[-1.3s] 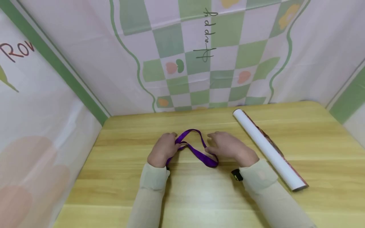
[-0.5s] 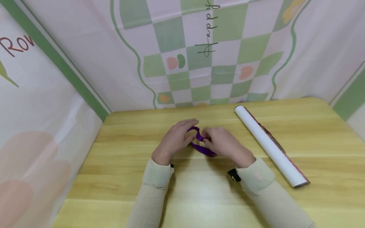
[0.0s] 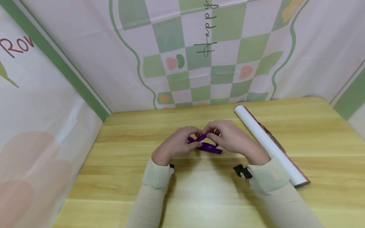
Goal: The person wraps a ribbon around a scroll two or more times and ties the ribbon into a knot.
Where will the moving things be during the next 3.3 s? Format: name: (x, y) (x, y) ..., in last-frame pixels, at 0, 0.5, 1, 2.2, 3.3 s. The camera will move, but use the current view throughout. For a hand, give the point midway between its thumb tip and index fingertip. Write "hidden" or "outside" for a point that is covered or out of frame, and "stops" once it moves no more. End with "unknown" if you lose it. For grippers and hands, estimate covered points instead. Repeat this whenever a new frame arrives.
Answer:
purple satin ribbon: (202, 145) (203, 132) (199, 125) (181, 108) (182, 104)
left hand: (211, 139) (207, 135) (199, 130) (164, 111) (150, 111)
right hand: (213, 136) (220, 127) (227, 117) (254, 98) (291, 86)

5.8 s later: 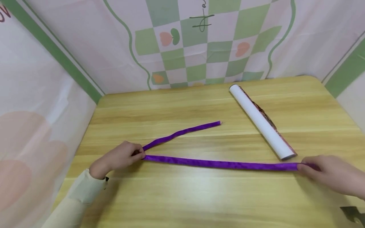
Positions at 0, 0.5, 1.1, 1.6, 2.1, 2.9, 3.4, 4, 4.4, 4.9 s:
purple satin ribbon: (182, 161) (183, 163) (182, 163) (185, 162) (184, 157) (179, 155) (196, 157) (189, 156) stops
white and red rolled scroll: (260, 121) (260, 121) (260, 121) (255, 123) (231, 149) (220, 156) (207, 163) stops
left hand: (152, 157) (156, 161) (157, 163) (163, 160) (170, 151) (139, 136) (203, 167) (188, 157) (181, 151) (173, 153)
right hand: (307, 168) (306, 150) (277, 130) (267, 135) (246, 164) (234, 170) (220, 177) (240, 160) (245, 143) (249, 129)

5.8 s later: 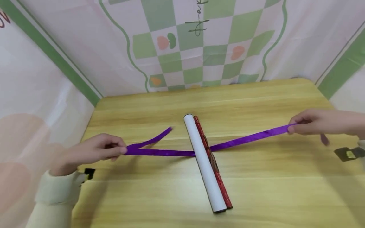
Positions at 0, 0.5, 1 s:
purple satin ribbon: (189, 154) (189, 155) (183, 160)
left hand: (132, 154) (66, 150) (80, 117)
right hand: (298, 131) (314, 103) (328, 71)

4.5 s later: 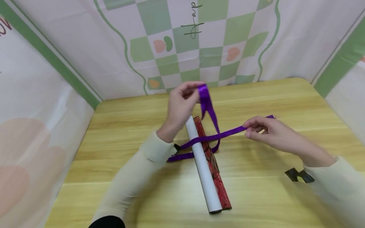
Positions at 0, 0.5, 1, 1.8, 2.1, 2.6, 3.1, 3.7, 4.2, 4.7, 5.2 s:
purple satin ribbon: (211, 138) (200, 141) (199, 141) (196, 140) (197, 140) (197, 140) (199, 134) (196, 128) stops
white and red rolled scroll: (205, 162) (205, 162) (205, 162) (205, 162) (205, 162) (205, 160) (204, 153) (199, 146) stops
left hand: (210, 89) (151, 105) (143, 124) (181, 139) (197, 146) (201, 147) (205, 139) (196, 132) (176, 135) (178, 133) (193, 127)
right hand: (252, 131) (230, 137) (218, 140) (231, 134) (255, 132) (219, 149) (213, 144) (226, 127) (287, 117) (265, 109) (239, 120)

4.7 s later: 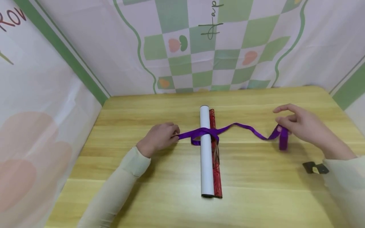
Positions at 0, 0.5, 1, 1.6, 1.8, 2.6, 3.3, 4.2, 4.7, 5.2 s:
purple satin ribbon: (205, 132) (205, 132) (208, 132) (207, 134) (207, 135) (207, 141) (208, 140) (208, 140) (204, 138) (203, 138)
left hand: (187, 136) (204, 131) (210, 127) (209, 126) (209, 126) (212, 134) (206, 134) (195, 149) (181, 146) (179, 148)
right hand: (282, 118) (254, 128) (233, 131) (233, 135) (232, 140) (221, 149) (218, 127) (245, 111) (280, 116) (269, 123)

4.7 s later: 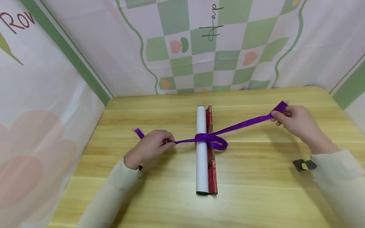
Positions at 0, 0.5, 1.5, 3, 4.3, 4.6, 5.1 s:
left hand: (183, 145) (181, 147) (208, 144) (207, 145) (209, 143) (209, 142) (200, 148)
right hand: (280, 115) (269, 123) (232, 135) (224, 142) (233, 140) (231, 138) (235, 139)

